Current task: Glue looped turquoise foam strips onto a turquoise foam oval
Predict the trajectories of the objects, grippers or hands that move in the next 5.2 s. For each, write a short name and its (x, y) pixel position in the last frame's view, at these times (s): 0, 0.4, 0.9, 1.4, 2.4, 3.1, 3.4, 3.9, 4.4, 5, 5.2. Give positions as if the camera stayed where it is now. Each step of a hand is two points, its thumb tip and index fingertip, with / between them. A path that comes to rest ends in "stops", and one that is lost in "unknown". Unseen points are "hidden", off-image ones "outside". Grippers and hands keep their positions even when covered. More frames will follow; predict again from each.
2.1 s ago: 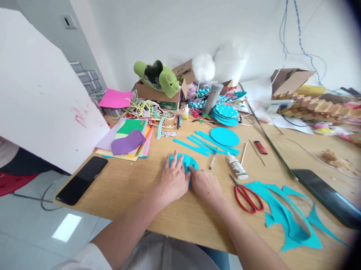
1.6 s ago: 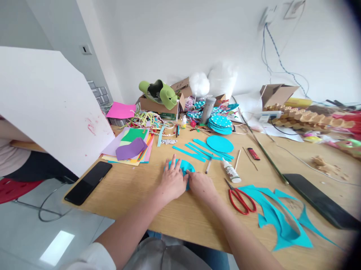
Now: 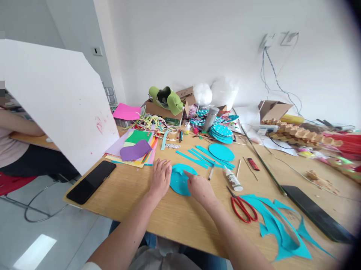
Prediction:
left hand: (170, 167)/(172, 162) (168, 167)/(171, 163) (176, 181)/(177, 170) (180, 180)/(178, 169) (184, 181)/(178, 172) (183, 182)/(178, 173) (183, 181)/(178, 173) (184, 180)/(178, 174) (184, 178)/(179, 174) (184, 176)/(180, 174) (183, 174)/(179, 174)

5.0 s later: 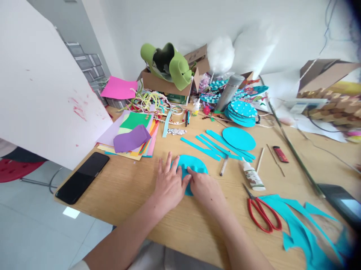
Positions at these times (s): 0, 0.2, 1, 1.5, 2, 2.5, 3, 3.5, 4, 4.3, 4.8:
turquoise foam strip: (200, 149) (200, 149) (200, 149) (200, 149) (200, 149) (200, 149) (200, 149) (192, 144) (195, 148) (189, 178) (186, 176)
left hand: (188, 175)/(184, 168) (188, 173)/(183, 169) (181, 170)/(181, 166) (187, 175)/(183, 168) (187, 175)/(183, 169) (186, 166)/(181, 167) (169, 149)/(171, 143) (169, 150)/(171, 145) (167, 149)/(168, 143) (164, 148)/(165, 145) (158, 159)/(159, 154)
right hand: (192, 176)/(187, 168) (193, 175)/(187, 170) (196, 177)/(189, 167) (193, 178)/(187, 168) (192, 175)/(186, 170) (199, 172)/(190, 163) (200, 146)/(205, 145) (198, 148)/(200, 148) (205, 153)/(205, 151) (192, 174)/(193, 175) (190, 174)/(191, 177)

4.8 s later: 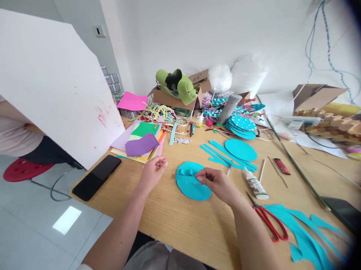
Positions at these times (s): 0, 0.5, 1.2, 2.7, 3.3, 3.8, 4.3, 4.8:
turquoise foam strip: (193, 177) (197, 177) (201, 182) (203, 183) (198, 182) stops
left hand: (167, 162)/(168, 158) (162, 181)/(172, 175) (175, 184)/(176, 172) (177, 189)/(180, 177) stops
right hand: (197, 177)/(197, 181) (202, 174)/(202, 177) (205, 179)/(201, 178) (205, 182)/(213, 189) (201, 180)/(203, 187) stops

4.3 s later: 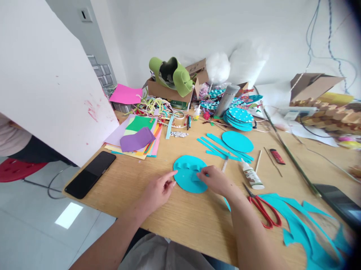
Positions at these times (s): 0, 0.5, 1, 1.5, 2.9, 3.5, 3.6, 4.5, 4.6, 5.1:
turquoise foam strip: (195, 176) (195, 176) (195, 176) (195, 176) (181, 174) (181, 174) (181, 174) (180, 175) (182, 175) (184, 173)
left hand: (173, 183)/(177, 173) (174, 183)/(177, 173) (174, 183)/(177, 173) (173, 183)/(177, 173) (163, 179)/(173, 173) (164, 181)/(174, 174) (164, 182)/(175, 174) (168, 183)/(177, 175) stops
right hand: (199, 174)/(202, 182) (199, 173)/(202, 182) (199, 171)/(202, 180) (199, 173)/(202, 182) (182, 170)/(184, 178) (180, 170)/(182, 178) (180, 170)/(182, 178) (179, 170)/(182, 178) (180, 168)/(185, 178) (186, 169)/(184, 172)

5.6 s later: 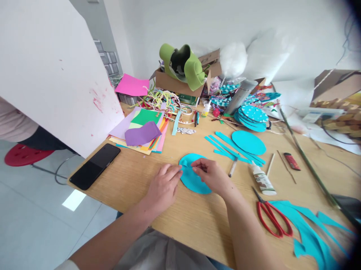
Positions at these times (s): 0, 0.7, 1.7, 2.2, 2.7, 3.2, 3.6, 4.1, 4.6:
turquoise foam strip: (191, 172) (191, 172) (191, 173) (191, 172) (192, 171) (193, 171) (197, 171) (212, 179) (215, 173)
turquoise foam oval with loops: (195, 174) (195, 174) (195, 174) (195, 174) (195, 174) (195, 174) (200, 178) (203, 177) (206, 177)
left hand: (173, 182)/(186, 173) (176, 184)/(185, 176) (177, 184)/(182, 177) (176, 183)/(185, 173) (176, 184)/(185, 171) (175, 171)/(178, 164) (190, 172)/(198, 158) (199, 177)/(204, 165) (202, 175)/(209, 167)
right hand: (194, 168)/(191, 168) (194, 168)/(190, 167) (195, 169)/(191, 168) (194, 169)/(191, 168) (194, 169)/(191, 168) (197, 170)/(192, 168) (200, 168)/(195, 167) (217, 179)/(216, 176) (225, 171)/(219, 172)

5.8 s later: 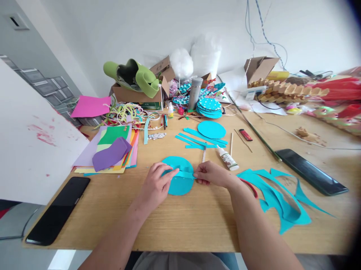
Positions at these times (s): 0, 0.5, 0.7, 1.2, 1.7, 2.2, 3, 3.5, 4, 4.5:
left hand: (169, 176)/(183, 169) (169, 177)/(182, 173) (169, 177)/(182, 174) (169, 178)/(182, 175) (170, 177)/(182, 176) (170, 178)/(183, 175) (170, 178)/(180, 169) (174, 189)/(171, 159) stops

